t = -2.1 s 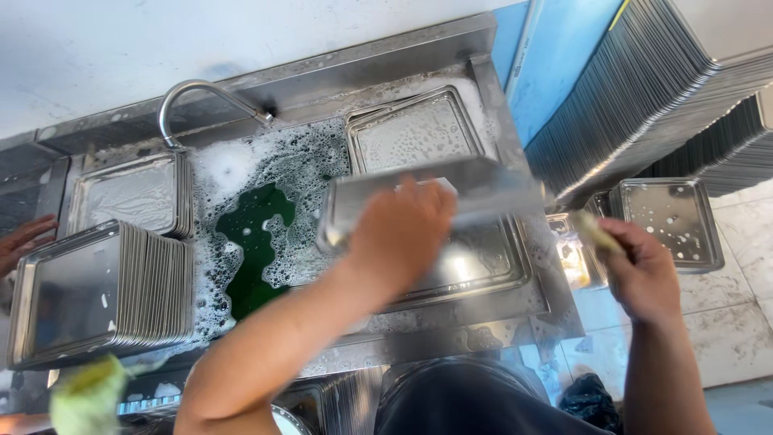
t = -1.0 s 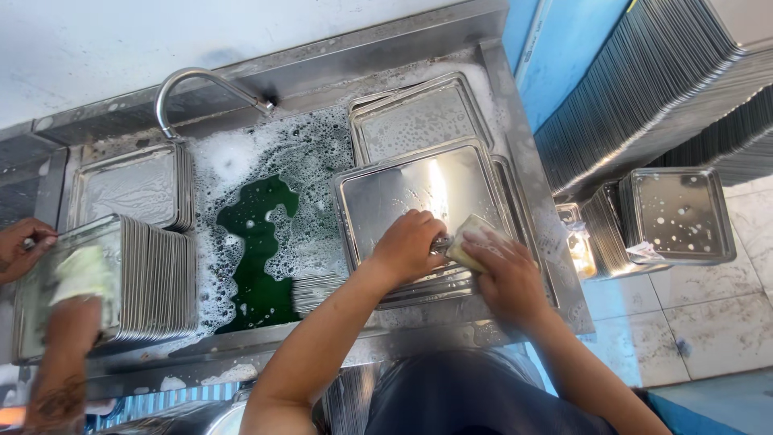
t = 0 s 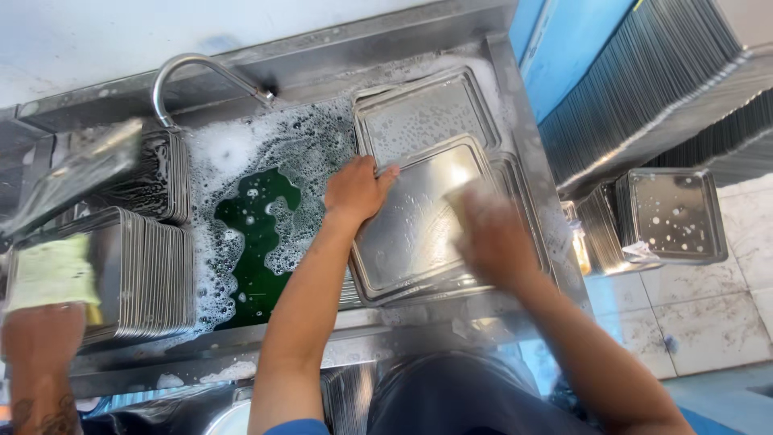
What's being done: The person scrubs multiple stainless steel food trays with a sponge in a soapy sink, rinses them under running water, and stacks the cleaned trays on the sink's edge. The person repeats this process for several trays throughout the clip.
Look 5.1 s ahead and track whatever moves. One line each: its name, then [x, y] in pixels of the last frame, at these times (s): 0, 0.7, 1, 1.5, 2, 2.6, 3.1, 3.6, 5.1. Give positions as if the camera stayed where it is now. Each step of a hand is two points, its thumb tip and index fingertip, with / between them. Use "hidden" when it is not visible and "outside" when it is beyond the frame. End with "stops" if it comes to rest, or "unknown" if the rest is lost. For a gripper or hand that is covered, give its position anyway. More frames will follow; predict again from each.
yellow-green sponge: [466, 203] [499, 211] [430, 235] [436, 256] [650, 209] [499, 218] [501, 205] [481, 170] [578, 278]
stainless steel tray: [423, 220] [445, 59] [422, 112] [422, 112] [422, 112] [422, 112] [422, 112] [422, 112] hidden
stainless steel tray: [456, 240] [456, 240] [462, 232] [460, 218] [492, 193] [450, 231] [447, 223] [450, 231] [419, 117]
stainless steel tray: hidden hidden hidden hidden [464, 248] hidden hidden hidden [453, 221]
left hand: [400, 170]/[373, 169] [374, 100]/[342, 88] [422, 162]/[418, 147] [423, 164]/[420, 154] [442, 202]/[448, 173] [463, 263]/[468, 252] [464, 299]/[487, 286] [441, 166]/[418, 174] [416, 174]/[409, 150]
right hand: [452, 238]/[453, 193] [504, 226]/[505, 188] [446, 265]/[432, 231] [452, 301]/[444, 266] [657, 261]/[657, 207] [502, 268]/[503, 218] [481, 251]/[500, 204] [449, 228]/[454, 175] [581, 284]/[577, 275]

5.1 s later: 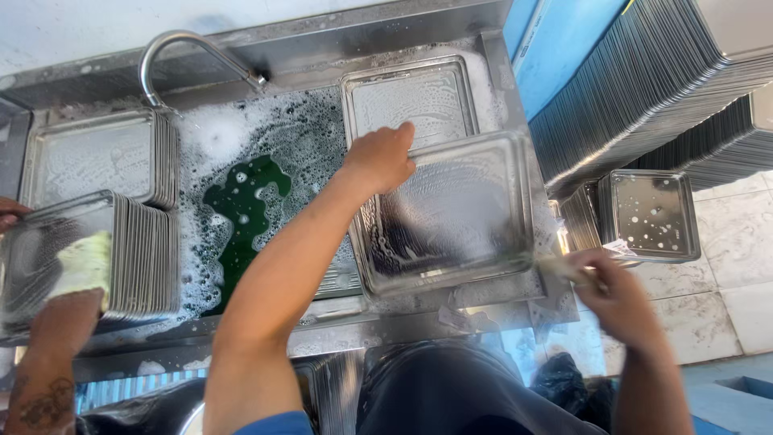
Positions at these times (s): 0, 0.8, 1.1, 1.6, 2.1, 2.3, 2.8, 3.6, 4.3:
yellow-green sponge: [565, 271] [491, 213] [492, 208] [490, 201] [457, 212] [420, 253] [405, 264] [465, 167] [605, 191]
stainless steel tray: [444, 211] [443, 219] [442, 216] [438, 212] [447, 222] [446, 221] [471, 176] [412, 94] [412, 94]
stainless steel tray: hidden hidden hidden hidden hidden hidden [452, 252] [443, 214] [438, 189]
left hand: [409, 163]/[402, 138] [461, 266]/[462, 233] [450, 252]/[459, 247] [454, 268]/[461, 264] [445, 228]/[434, 195] [424, 184]/[398, 158] [416, 167]/[389, 156] [421, 163]/[411, 160] [422, 253]/[438, 223]
right hand: [568, 276]/[565, 267] [493, 245]/[490, 209] [492, 241]/[490, 206] [492, 233]/[492, 198] [441, 266]/[440, 228] [413, 311]/[413, 263] [404, 322]/[399, 280] [422, 219]/[437, 177] [604, 222]/[605, 198]

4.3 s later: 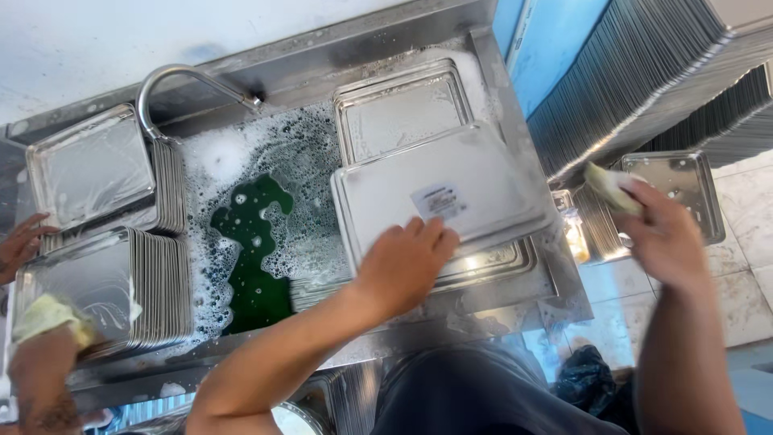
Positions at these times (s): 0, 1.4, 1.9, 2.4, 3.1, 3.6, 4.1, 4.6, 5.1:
yellow-green sponge: [612, 188] [400, 243] [368, 267] [405, 215] [492, 264] [565, 224] [621, 189] [483, 226] [500, 217]
stainless steel tray: [441, 199] [437, 203] [429, 211] [419, 117] stops
stainless steel tray: hidden hidden hidden [440, 233] [447, 238] [448, 219] [459, 243] [447, 230] [438, 225]
left hand: [429, 266]/[443, 235] [396, 167]/[372, 166] [392, 174]/[372, 175] [396, 141]/[393, 119] [372, 219]/[360, 204] [374, 248]/[363, 233] [379, 235]/[396, 216] [469, 277]/[463, 229] [486, 298]/[497, 294]
right hand: [614, 220]/[612, 195] [400, 298]/[395, 243] [354, 310]/[338, 294] [399, 270]/[405, 226] [497, 295]/[492, 281] [574, 243]/[552, 205] [606, 205]/[611, 174] [485, 244]/[484, 216] [502, 232]/[505, 209]

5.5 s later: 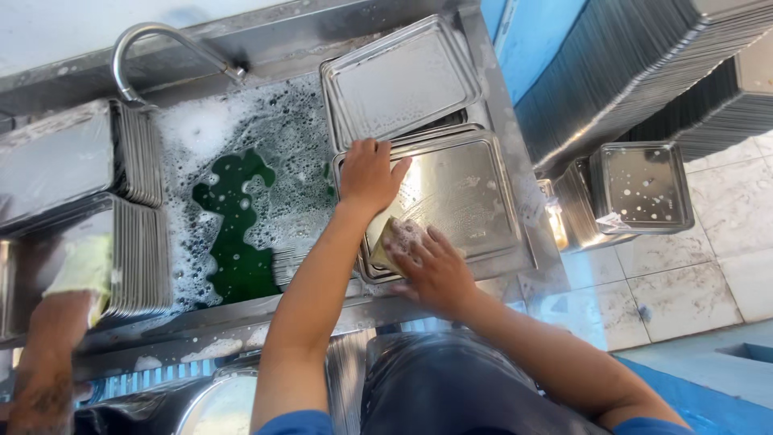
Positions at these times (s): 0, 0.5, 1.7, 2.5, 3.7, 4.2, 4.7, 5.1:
yellow-green sponge: [389, 239] [383, 281] [465, 233] [479, 180] [453, 231] [452, 236] [495, 176] [428, 201]
stainless steel tray: [435, 203] [446, 207] [411, 98] [403, 88] stops
stainless steel tray: hidden hidden [429, 214] [436, 200] [445, 190] [443, 184] [436, 203] [444, 196]
white printed label: hidden hidden hidden hidden [441, 175] [459, 188] hidden hidden
left hand: [413, 166]/[391, 148] [409, 164]/[385, 161] [349, 151]/[338, 133] [404, 167]/[400, 150] [436, 211]/[413, 159] [446, 195]/[449, 191] [452, 235]/[465, 236] [426, 163]/[415, 144]
right hand: [403, 279]/[401, 238] [385, 304]/[366, 288] [486, 137]/[499, 103] [437, 224]/[453, 172] [462, 249]/[453, 221] [461, 257]/[453, 230] [498, 191]/[504, 164] [414, 239]/[414, 201]

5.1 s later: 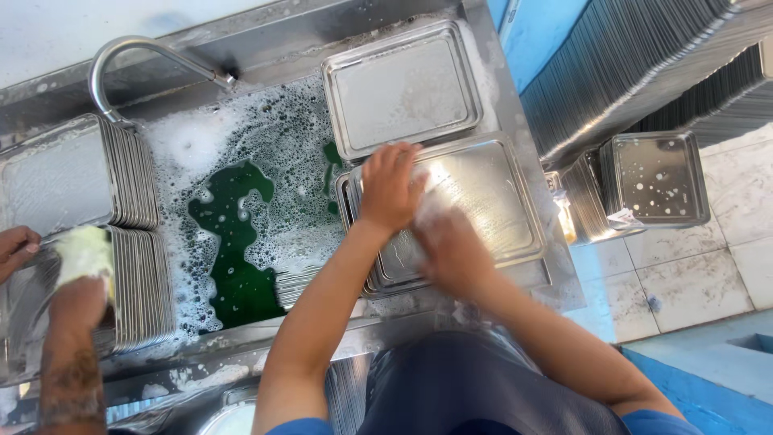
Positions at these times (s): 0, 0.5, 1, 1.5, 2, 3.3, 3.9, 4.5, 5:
yellow-green sponge: [432, 215] [394, 212] [570, 226] [470, 188] [519, 276] [402, 277] [480, 208] [527, 254] [619, 230]
stainless steel tray: [449, 211] [453, 210] [465, 182] [408, 103] [408, 103] hidden hidden hidden hidden
stainless steel tray: hidden hidden [442, 260] [445, 227] [434, 217] [448, 117] [408, 99] stops
stainless steel tray: hidden hidden hidden hidden hidden [445, 235] [449, 230] [439, 224] [485, 191]
left hand: [429, 176]/[417, 156] [424, 138]/[405, 154] [446, 154]/[409, 149] [410, 169]/[407, 166] [400, 169]/[388, 152] [391, 127]/[351, 122] [396, 180]/[392, 174] [410, 173]/[409, 164] [427, 200]/[441, 174]
right hand: [418, 255]/[418, 215] [391, 262]/[380, 219] [572, 234]/[578, 205] [434, 237]/[448, 183] [538, 296]/[516, 266] [437, 298]/[409, 278] [447, 253]/[457, 201] [535, 280]/[521, 252] [629, 239]/[627, 211]

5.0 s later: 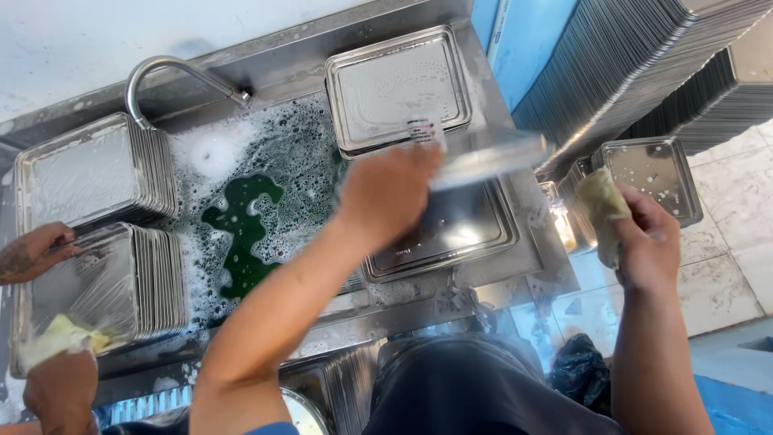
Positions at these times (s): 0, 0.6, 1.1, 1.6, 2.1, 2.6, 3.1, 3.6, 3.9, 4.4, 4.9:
yellow-green sponge: [603, 211] [473, 221] [471, 219] [418, 165] [454, 240] [480, 259] [463, 242] [411, 286] [335, 316] [379, 271] [483, 198]
stainless steel tray: [465, 163] [432, 206] [424, 203] [454, 197] [426, 64] [398, 101] [394, 107] stops
left hand: [417, 183]/[430, 158] [443, 216]/[439, 203] [451, 275]/[463, 277] [408, 151]/[389, 163] [375, 117]/[373, 96] [390, 171]/[376, 165] [365, 236]/[347, 220] [396, 304]/[372, 284] [340, 332]/[320, 311] [374, 284]/[369, 269] [427, 259]/[412, 227]
right hand: [611, 217]/[607, 191] [482, 240]/[474, 210] [474, 225]/[459, 202] [417, 205]/[412, 179] [467, 269]/[445, 236] [442, 163]/[457, 136] [475, 260]/[462, 224] [435, 303]/[406, 285] [382, 335]/[351, 319] [396, 286]/[379, 274] [491, 234]/[481, 191]

